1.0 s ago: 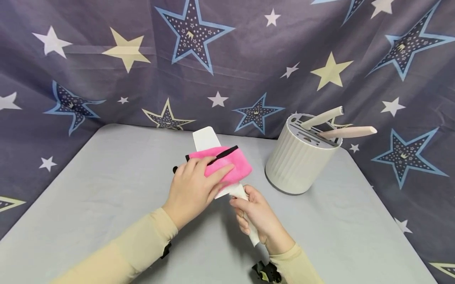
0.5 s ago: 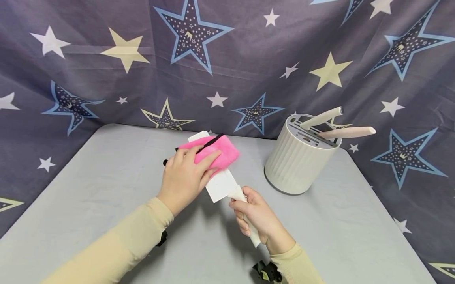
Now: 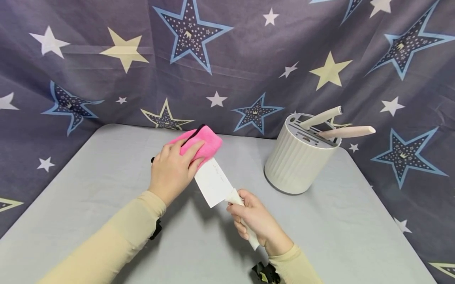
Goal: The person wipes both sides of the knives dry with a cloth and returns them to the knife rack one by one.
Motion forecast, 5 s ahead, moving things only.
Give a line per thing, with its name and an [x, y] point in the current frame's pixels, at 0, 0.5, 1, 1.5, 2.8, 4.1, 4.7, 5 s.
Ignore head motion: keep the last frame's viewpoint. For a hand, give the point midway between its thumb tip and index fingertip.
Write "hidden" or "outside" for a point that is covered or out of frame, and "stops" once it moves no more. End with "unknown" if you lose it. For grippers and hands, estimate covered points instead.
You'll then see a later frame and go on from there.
pink cloth with black trim: [198, 145] [187, 142] [197, 150] [215, 164] [218, 161] [182, 153] [176, 160] [175, 159]
white cleaver knife: [218, 187] [214, 189] [219, 187] [230, 187] [229, 184] [215, 190] [215, 191] [219, 187]
left hand: [197, 150] [185, 143] [196, 159] [216, 175] [216, 169] [178, 148] [166, 145] [160, 145]
right hand: [223, 207] [222, 210] [224, 207] [229, 199] [229, 198] [225, 210] stops

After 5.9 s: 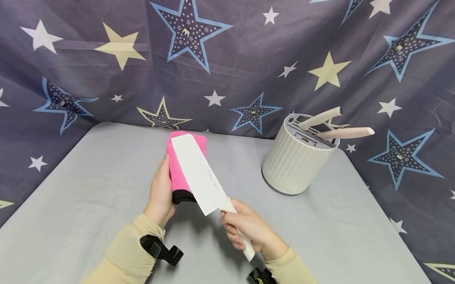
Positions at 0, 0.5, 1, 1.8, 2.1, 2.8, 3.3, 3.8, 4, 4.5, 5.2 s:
pink cloth with black trim: [179, 171] [194, 179] [205, 192] [206, 194] [206, 195] [190, 178] [177, 169] [178, 171] [183, 174] [196, 182] [214, 196]
white cleaver knife: [208, 190] [214, 179] [216, 171] [217, 173] [217, 173] [219, 182] [224, 188] [220, 187] [220, 186] [222, 179] [230, 169]
left hand: [170, 150] [185, 157] [194, 167] [194, 168] [194, 169] [176, 157] [162, 151] [164, 152] [168, 153] [183, 158] [204, 170]
right hand: [217, 218] [218, 210] [218, 201] [219, 201] [221, 202] [233, 207] [237, 208] [235, 209] [234, 209] [233, 205] [234, 198]

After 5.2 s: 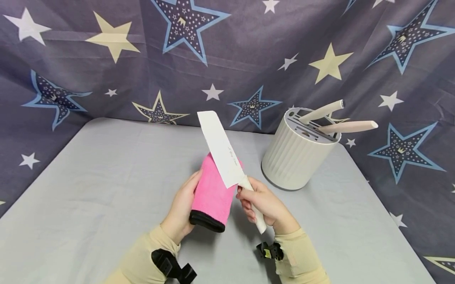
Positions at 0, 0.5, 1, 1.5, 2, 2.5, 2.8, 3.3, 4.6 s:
pink cloth with black trim: [213, 193] [216, 197] [199, 185] [182, 168] [168, 161] [164, 156] [171, 159] [189, 167] [221, 188]
white cleaver knife: [229, 166] [231, 165] [221, 173] [215, 179] [213, 181] [219, 171] [230, 161] [235, 158] [222, 147]
left hand: [202, 166] [206, 170] [187, 158] [166, 149] [157, 147] [151, 145] [158, 146] [179, 153] [218, 178]
right hand: [233, 195] [232, 193] [229, 201] [226, 205] [227, 206] [227, 196] [233, 186] [236, 174] [224, 179]

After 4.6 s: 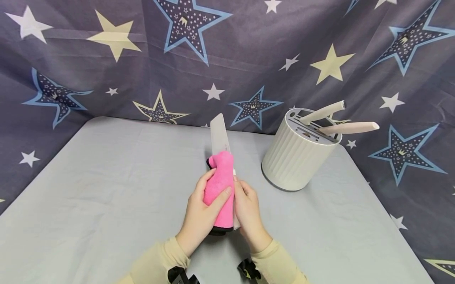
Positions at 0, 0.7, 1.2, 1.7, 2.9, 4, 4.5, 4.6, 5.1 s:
pink cloth with black trim: [221, 189] [227, 194] [236, 203] [238, 208] [229, 201] [234, 208] [237, 217] [237, 217] [233, 210]
white cleaver knife: [223, 147] [229, 150] [244, 156] [247, 156] [238, 154] [247, 153] [257, 151] [256, 151] [254, 153]
left hand: [218, 178] [226, 185] [236, 195] [239, 200] [228, 189] [236, 198] [237, 212] [238, 212] [229, 195]
right hand: [224, 179] [230, 180] [241, 173] [246, 170] [235, 174] [246, 173] [258, 172] [256, 171] [251, 170]

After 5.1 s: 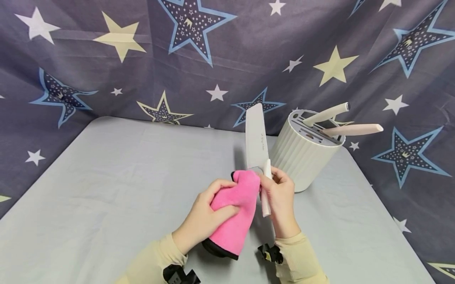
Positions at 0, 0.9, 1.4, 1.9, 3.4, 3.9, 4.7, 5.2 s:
pink cloth with black trim: [236, 211] [216, 185] [216, 185] [219, 192] [228, 203] [233, 209] [231, 205] [224, 200]
white cleaver knife: [257, 154] [249, 152] [245, 153] [237, 163] [244, 154] [251, 153] [251, 153] [242, 157]
left hand: [232, 195] [205, 170] [206, 171] [213, 174] [227, 187] [233, 193] [227, 187] [220, 182]
right hand: [254, 171] [247, 171] [238, 173] [229, 179] [231, 181] [237, 179] [235, 178] [229, 179]

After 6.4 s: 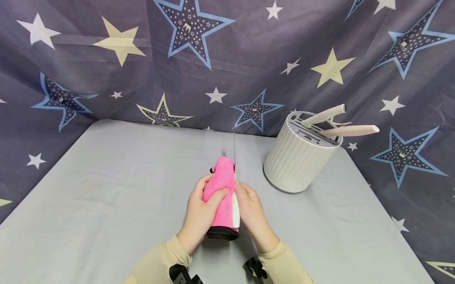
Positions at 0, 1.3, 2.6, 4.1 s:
pink cloth with black trim: [223, 198] [232, 207] [226, 195] [198, 193]
white cleaver knife: [235, 161] [245, 153] [247, 171] [319, 118]
left hand: [218, 181] [232, 190] [216, 177] [184, 183]
right hand: [225, 184] [235, 178] [236, 179] [334, 142]

